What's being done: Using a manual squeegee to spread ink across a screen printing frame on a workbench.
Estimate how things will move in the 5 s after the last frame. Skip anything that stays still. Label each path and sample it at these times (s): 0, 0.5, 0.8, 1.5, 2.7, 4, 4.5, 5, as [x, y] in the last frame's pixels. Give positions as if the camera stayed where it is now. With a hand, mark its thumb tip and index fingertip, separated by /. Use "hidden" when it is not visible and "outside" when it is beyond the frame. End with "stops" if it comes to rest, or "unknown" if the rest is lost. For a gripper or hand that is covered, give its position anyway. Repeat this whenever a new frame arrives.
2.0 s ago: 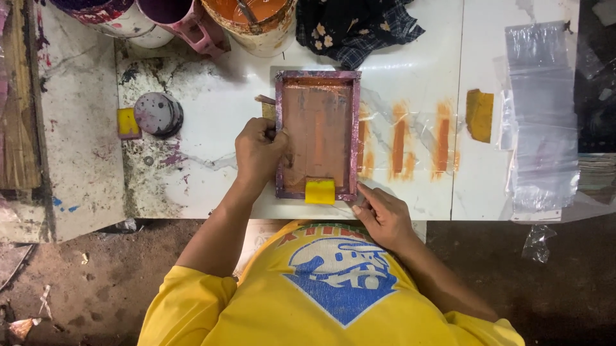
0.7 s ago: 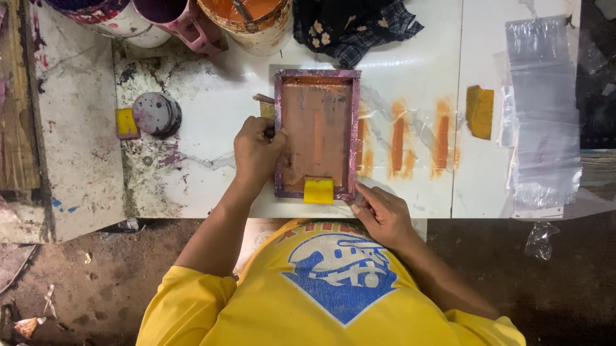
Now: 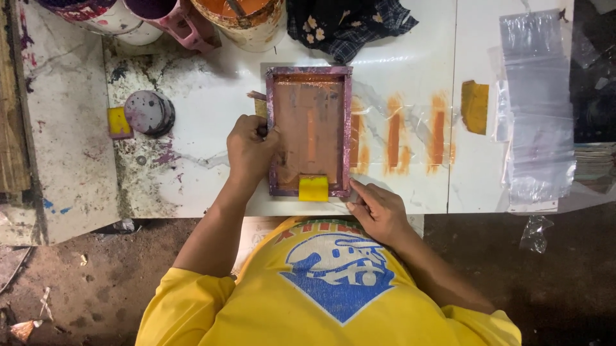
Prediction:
left hand: [273, 130]/[265, 124] [272, 131]/[264, 125] [273, 131]/[266, 127] [273, 130]/[266, 125] [275, 130]/[267, 126] [270, 137]/[263, 128] [277, 174]/[264, 154] [293, 185]/[277, 154]
right hand: [351, 202]/[349, 182] [349, 202]/[348, 184] [349, 202]/[348, 183] [350, 202]/[349, 183] [349, 203]/[349, 183] [348, 202]/[348, 184] [349, 206]/[354, 186] [307, 216]/[305, 192]

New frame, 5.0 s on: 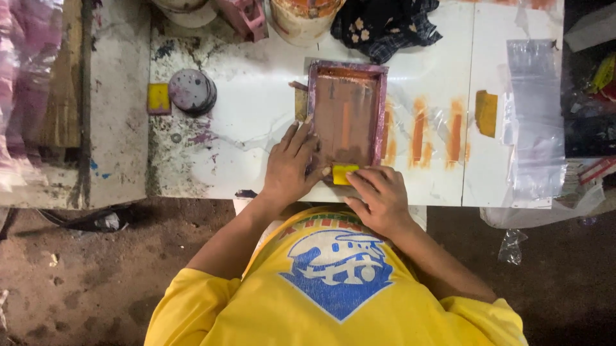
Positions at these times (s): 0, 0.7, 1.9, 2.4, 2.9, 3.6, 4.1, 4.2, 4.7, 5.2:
yellow squeegee: [345, 174] [345, 154] [361, 88] [355, 81] [340, 77] [341, 167] [348, 85] [345, 84] [347, 76] [343, 107]
left hand: [329, 169]/[316, 139] [329, 180]/[315, 130] [327, 181]/[316, 121] [328, 181]/[317, 120] [331, 184]/[315, 120] [327, 176]/[316, 116] [326, 179]/[315, 117] [325, 180]/[315, 117] [331, 184]/[315, 113] [330, 182]/[315, 112]
right hand: [344, 197]/[345, 173] [349, 158]/[355, 159] [358, 98]/[363, 91] [351, 86]/[360, 81] [354, 80]/[350, 79] [350, 177]/[351, 173] [352, 93]/[354, 92] [347, 92]/[351, 89] [360, 80]/[359, 81] [354, 108]/[351, 114]

